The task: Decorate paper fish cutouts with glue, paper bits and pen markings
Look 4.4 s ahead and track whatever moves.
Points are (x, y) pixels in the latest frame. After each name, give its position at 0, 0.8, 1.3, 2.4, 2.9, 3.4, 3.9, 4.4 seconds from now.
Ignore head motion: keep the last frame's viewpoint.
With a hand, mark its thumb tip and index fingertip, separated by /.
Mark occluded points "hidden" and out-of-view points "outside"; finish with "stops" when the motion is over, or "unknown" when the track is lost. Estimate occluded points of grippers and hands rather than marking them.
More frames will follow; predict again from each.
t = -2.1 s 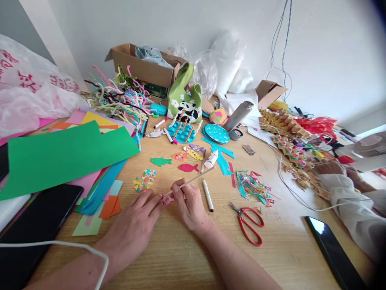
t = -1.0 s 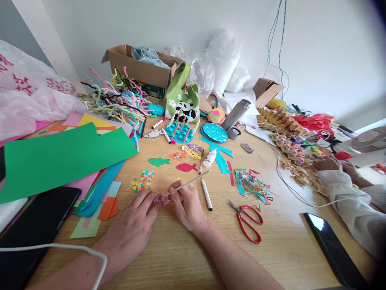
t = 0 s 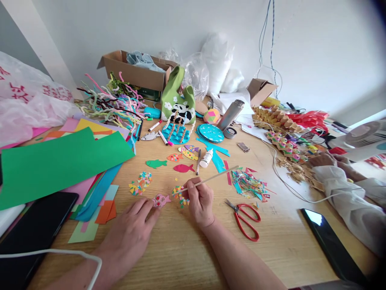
thin wooden stick: (205, 180) (221, 173) (222, 175) (216, 176) (209, 174) (210, 175) (196, 181) (185, 186)
left hand: (142, 222)/(159, 208) (143, 218)/(156, 204) (143, 219)/(164, 204) (158, 222)/(167, 202) (157, 221)/(166, 202) stops
right hand: (190, 182)/(184, 193) (205, 172)/(197, 179) (202, 173)/(194, 179) (204, 173)/(199, 187) (197, 174)/(195, 186) (199, 172)/(195, 184) (178, 183)/(174, 195) (169, 188)/(167, 199)

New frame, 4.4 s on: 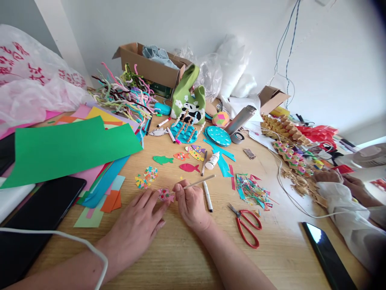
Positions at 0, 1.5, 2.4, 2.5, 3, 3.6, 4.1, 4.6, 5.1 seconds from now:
thin wooden stick: (192, 184) (191, 185) (190, 187) (189, 187) (190, 188) (193, 185) (205, 190) stops
right hand: (177, 185)/(173, 195) (177, 185)/(173, 197) (175, 187)/(173, 199) (175, 187)/(173, 199) (175, 187)/(173, 199) (178, 185)/(175, 198) (188, 187)/(180, 198) stops

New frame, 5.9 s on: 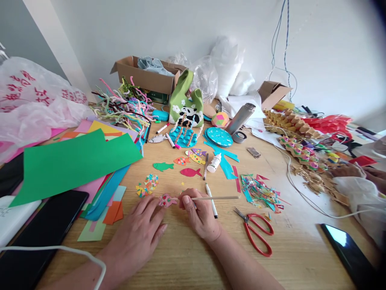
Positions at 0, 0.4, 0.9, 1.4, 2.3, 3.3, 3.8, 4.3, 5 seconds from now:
thin wooden stick: (205, 198) (211, 197) (226, 185) (228, 185) (211, 182) (246, 178) (217, 162) (251, 169) (189, 229)
small white glue bottle: (214, 164) (214, 164) (214, 164) (214, 164) (214, 164) (214, 164) (217, 164) (224, 162) (169, 206)
left hand: (163, 222)/(169, 207) (165, 223)/(170, 204) (162, 220)/(167, 213) (167, 226)/(162, 238) (165, 223)/(172, 205) (166, 224)/(172, 204) (165, 223)/(173, 206) (165, 222)/(173, 205) (161, 221)/(161, 201)
right hand: (183, 196)/(179, 205) (190, 193)/(185, 202) (212, 180)/(201, 190) (208, 179)/(197, 182) (193, 184)/(191, 195) (236, 164)/(228, 161) (209, 162)/(214, 160) (227, 158)/(228, 161) (168, 222)/(169, 201)

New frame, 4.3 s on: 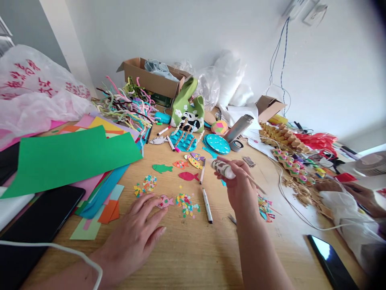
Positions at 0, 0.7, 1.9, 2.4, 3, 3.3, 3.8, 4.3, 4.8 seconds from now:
thin wooden stick: (249, 177) (189, 231) (185, 213) (184, 213) (185, 212) (183, 211) (183, 211) (181, 211) (185, 210)
small white glue bottle: (223, 169) (169, 208) (179, 195) (179, 195) (180, 196) (179, 193) (178, 194) (176, 195) (180, 194)
left hand: (161, 224)/(171, 207) (160, 223)/(160, 202) (159, 227)/(167, 208) stops
right hand: (226, 165)/(227, 168) (168, 224)/(168, 203) (174, 201)/(177, 198) (174, 200)/(176, 199) (174, 199)/(176, 198) (175, 197)/(176, 196) (174, 196)/(175, 195) (172, 197)/(173, 196) (176, 196)/(178, 197)

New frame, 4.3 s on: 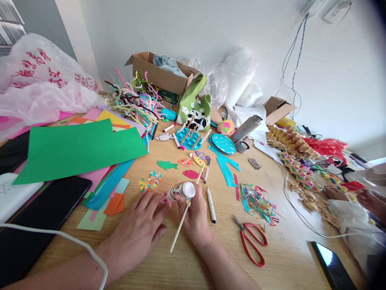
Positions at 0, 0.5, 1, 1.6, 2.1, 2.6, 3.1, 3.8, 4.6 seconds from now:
thin wooden stick: (187, 208) (191, 208) (191, 206) (213, 195) (217, 183) (216, 187) (232, 199) (224, 186) (224, 185)
small white glue bottle: (183, 192) (188, 191) (188, 190) (210, 181) (212, 179) (212, 180) (224, 178) stops
right hand: (178, 194)/(179, 193) (182, 193)/(184, 194) (182, 192)/(185, 193) (200, 182)/(205, 180) (215, 184)/(210, 173) (208, 187)/(209, 173) (226, 177)/(220, 167) (208, 181)/(202, 196) (208, 183)/(202, 198)

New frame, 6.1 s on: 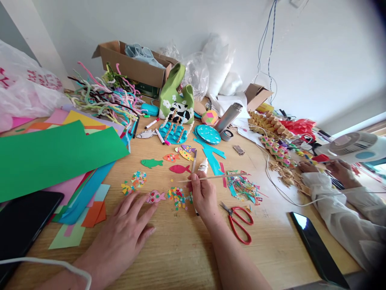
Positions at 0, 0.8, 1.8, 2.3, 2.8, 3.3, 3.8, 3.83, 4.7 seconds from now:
thin wooden stick: (199, 180) (200, 181) (197, 181) (197, 183) (193, 183) (194, 177) (202, 176) (201, 177) (186, 187)
right hand: (193, 174)/(188, 184) (182, 183)/(183, 197) (179, 185)/(183, 200) (179, 185)/(181, 201) (176, 186)/(178, 200) (177, 181)/(181, 197) (186, 179)/(187, 195) (185, 179)/(187, 195) (173, 188)/(175, 201)

